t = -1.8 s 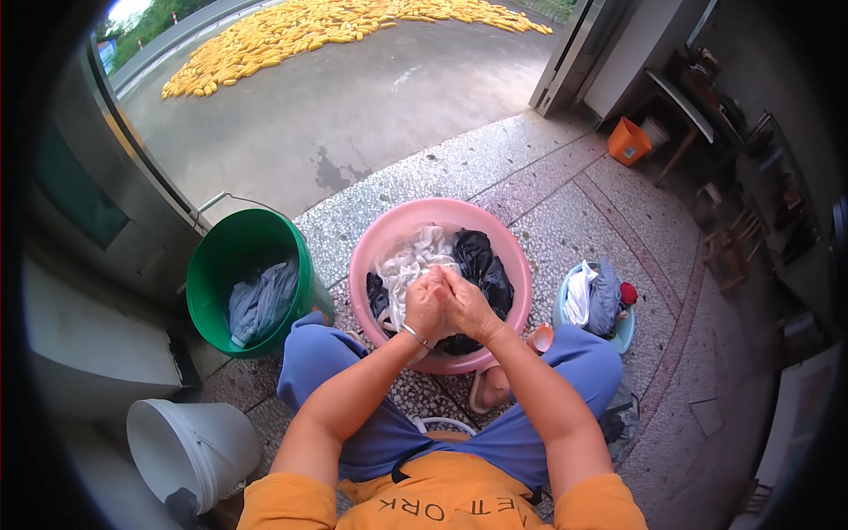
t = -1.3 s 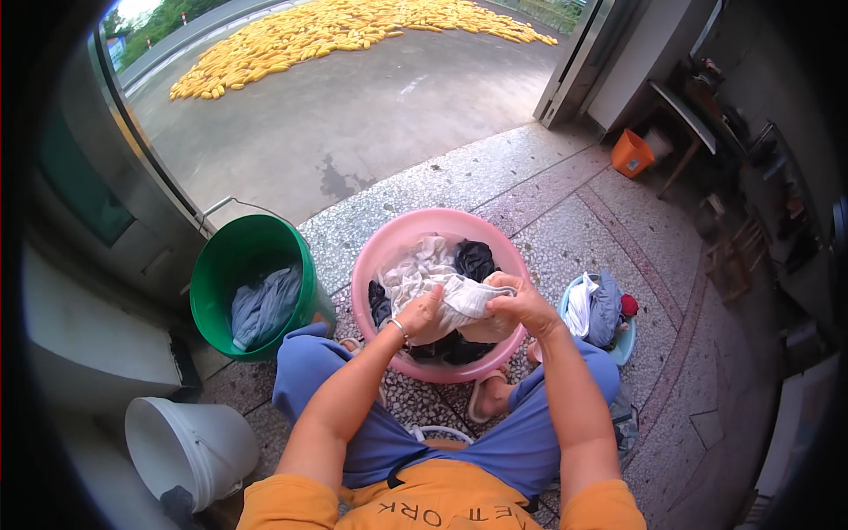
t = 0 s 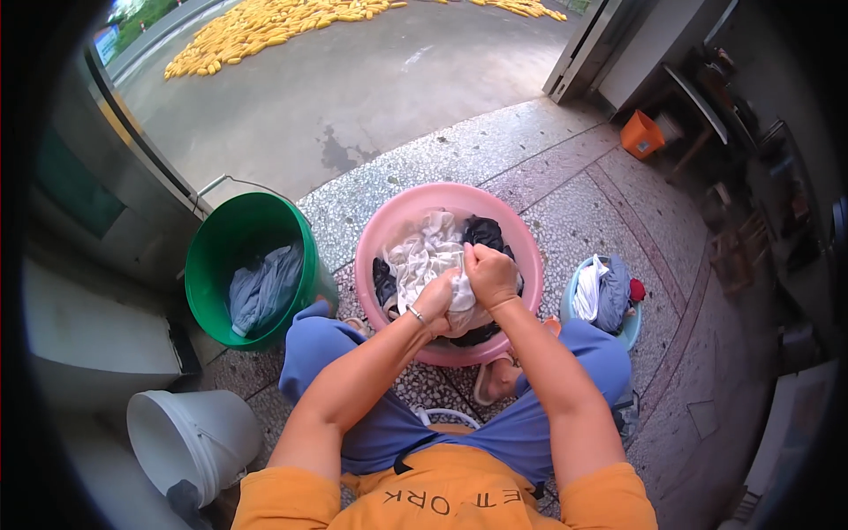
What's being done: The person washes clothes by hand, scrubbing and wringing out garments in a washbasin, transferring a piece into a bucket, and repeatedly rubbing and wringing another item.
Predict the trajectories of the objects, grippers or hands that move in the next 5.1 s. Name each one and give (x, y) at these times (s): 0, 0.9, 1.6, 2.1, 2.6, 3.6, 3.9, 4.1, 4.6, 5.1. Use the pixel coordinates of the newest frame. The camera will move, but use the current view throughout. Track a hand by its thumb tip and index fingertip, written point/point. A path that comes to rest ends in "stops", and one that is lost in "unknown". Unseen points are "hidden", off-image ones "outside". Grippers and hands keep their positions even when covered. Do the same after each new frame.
cream-white trousers: (435, 265) (454, 279) (424, 257) (413, 253) (427, 258) (422, 262) (417, 257) (430, 267) (449, 275) (477, 164)
left hand: (452, 263)/(466, 273) (430, 282)/(442, 263) (433, 257)/(446, 270) (435, 265)/(448, 268) (443, 268)/(453, 276) (425, 263)/(436, 274) (438, 274)/(452, 280) (454, 274)/(465, 282) (444, 290)/(438, 279) (391, 98)/(393, 92)
right hand: (458, 252)/(465, 266) (492, 266)/(486, 269) (455, 263)/(453, 270) (416, 276)/(420, 282) (440, 259)/(444, 267) (415, 298)/(421, 301) (444, 261)/(446, 273) (463, 266)/(463, 277) (465, 286)/(461, 284) (598, 98)/(592, 103)

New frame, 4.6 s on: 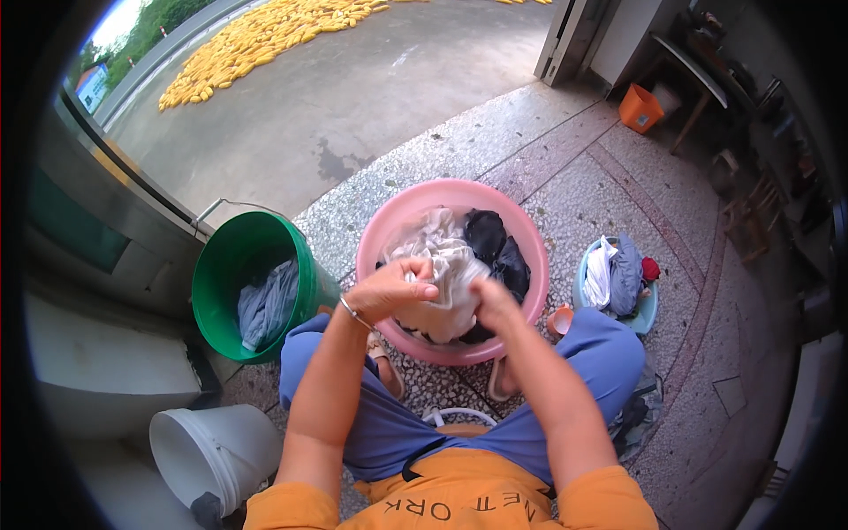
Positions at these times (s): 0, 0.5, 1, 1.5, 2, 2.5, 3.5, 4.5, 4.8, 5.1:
cream-white trousers: (441, 274) (441, 159) (425, 276) (423, 280) (427, 285) (437, 277) (458, 282) stops
left hand: (429, 291)/(424, 279) (348, 108)/(351, 101) (403, 323)/(410, 323) (413, 344)/(409, 339) (437, 359)/(430, 354) (433, 345)/(432, 345) (413, 326)/(404, 318) (424, 295)/(419, 292) (431, 290)/(429, 297) (426, 288)/(429, 295)
right hand: (464, 284)/(460, 282) (557, 68)/(554, 76) (484, 311)/(476, 301) (444, 292)/(436, 286) (457, 267)/(453, 266) (434, 223)/(433, 227) (488, 259)/(487, 258) (560, 331)/(561, 329) (550, 321)/(557, 325) (557, 315)/(559, 328)

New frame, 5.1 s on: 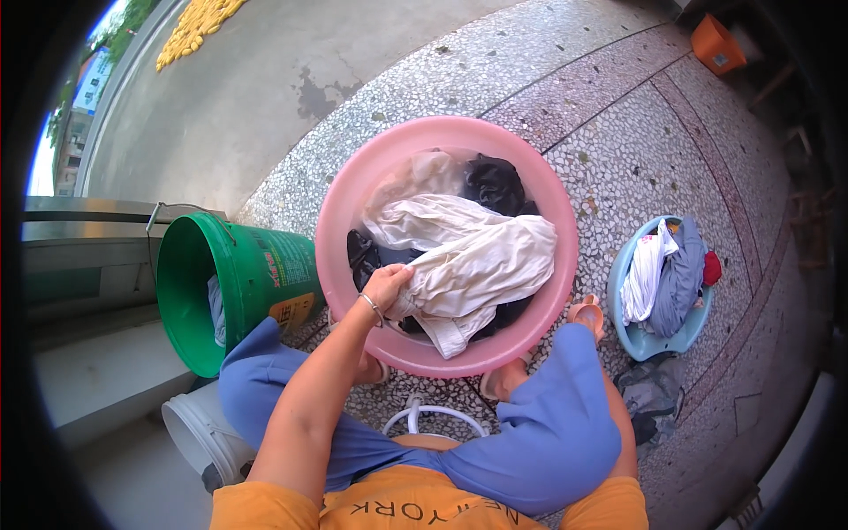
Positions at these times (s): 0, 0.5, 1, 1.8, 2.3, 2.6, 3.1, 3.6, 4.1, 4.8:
cream-white trousers: (466, 256) (474, 259) (459, 259) (412, 280) (381, 284) (398, 260) (399, 262) (396, 260) (413, 296) (382, 272)
left hand: (414, 268)/(418, 276) (408, 298)/(412, 282) (402, 287)/(425, 292) (399, 318)/(389, 302) (376, 270)/(401, 275) (417, 286)/(435, 295) (407, 291)/(421, 307) (440, 293)/(451, 305) (389, 287)/(407, 292) (414, 299)/(431, 305)
right hand: (589, 301)/(589, 317) (593, 317)/(592, 318) (445, 303)/(428, 296) (479, 272)/(469, 262) (406, 299)/(408, 287) (391, 276)/(409, 283) (380, 316)/(397, 324) (374, 327)/(388, 328) (464, 293)/(470, 293) (360, 334)/(383, 338)

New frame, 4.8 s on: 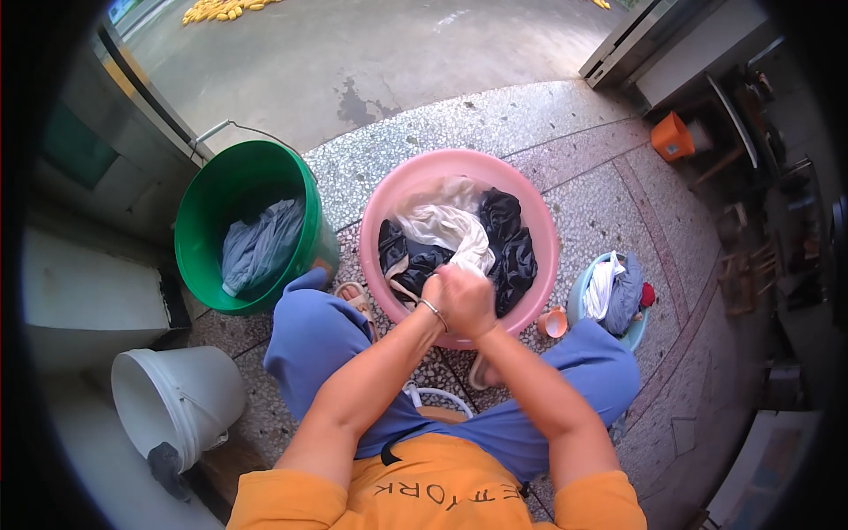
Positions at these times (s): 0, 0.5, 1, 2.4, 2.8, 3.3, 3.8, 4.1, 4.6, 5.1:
cream-white trousers: (453, 236) (460, 252) (451, 259) (464, 263) (456, 261) (471, 247) (461, 274) (465, 276) (462, 287) (505, 225)
left hand: (460, 268)/(472, 274) (467, 272)/(480, 277) (455, 295)/(468, 278) (436, 320)/(432, 313) (433, 285)/(445, 297) (411, 211)/(425, 209) (436, 301)/(442, 311) (406, 258)/(419, 259) (413, 312)/(424, 319) (437, 135)/(431, 136)
right hand: (445, 271)/(451, 283) (478, 246)/(481, 259) (461, 233)/(463, 244) (481, 297)/(488, 297) (447, 297)/(452, 301) (557, 204)/(556, 211) (510, 276)/(501, 285) (549, 261)/(545, 266) (510, 301)/(503, 299) (638, 191)/(635, 180)

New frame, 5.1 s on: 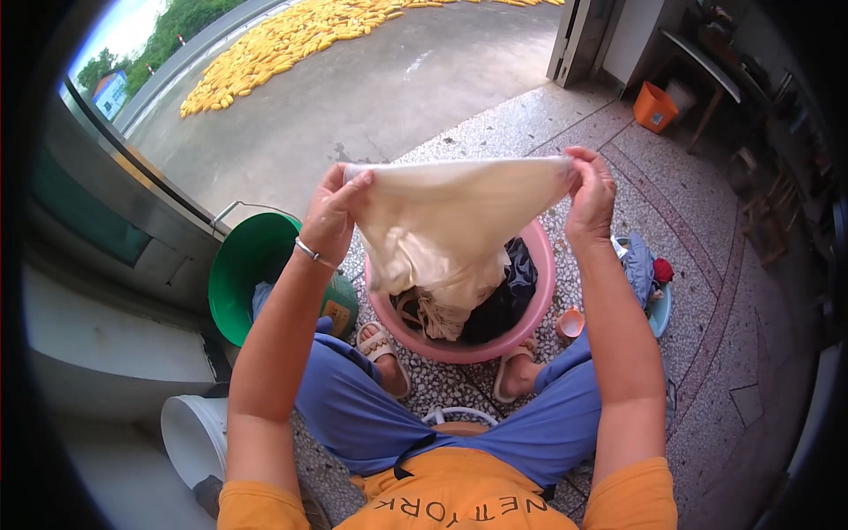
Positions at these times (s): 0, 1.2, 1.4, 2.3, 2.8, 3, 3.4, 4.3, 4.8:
cream-white trousers: (448, 232) (461, 297) (458, 292) (457, 297) (453, 295) (458, 291) (462, 296) (446, 211) (448, 205)
left hand: (371, 176)/(370, 179) (418, 293)/(415, 283) (442, 269)/(438, 258) (440, 274)/(439, 280) (397, 274)/(402, 273) (409, 289)/(417, 287) (453, 333)/(451, 336) (314, 139)/(320, 131) (296, 96)/(296, 81)
right hand: (575, 164)/(568, 155) (499, 273)/(500, 270) (485, 254)/(488, 251) (473, 294)/(477, 291) (511, 264)/(503, 266) (520, 258)/(512, 258) (523, 276)/(523, 264) (593, 139)/(591, 140) (624, 127)/(621, 125)

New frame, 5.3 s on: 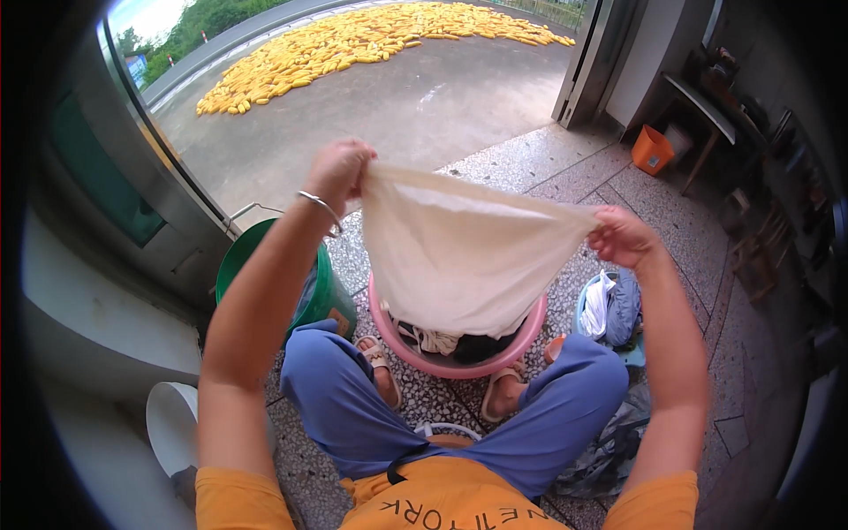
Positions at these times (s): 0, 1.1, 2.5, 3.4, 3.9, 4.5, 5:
cream-white trousers: (464, 252) (453, 308) (450, 314) (448, 311) (457, 279) (420, 280) (404, 284)
left hand: (369, 156)/(373, 156) (426, 273)/(412, 265) (422, 339)/(429, 344) (424, 325)/(430, 331) (423, 237)/(427, 242) (440, 268)/(450, 277) (442, 266)/(449, 276)
right hand: (589, 220)/(584, 222) (541, 370)/(548, 364) (475, 321)/(475, 320) (479, 317)/(473, 308) (504, 242)/(494, 237) (423, 269)/(426, 282) (424, 262)/(430, 278)

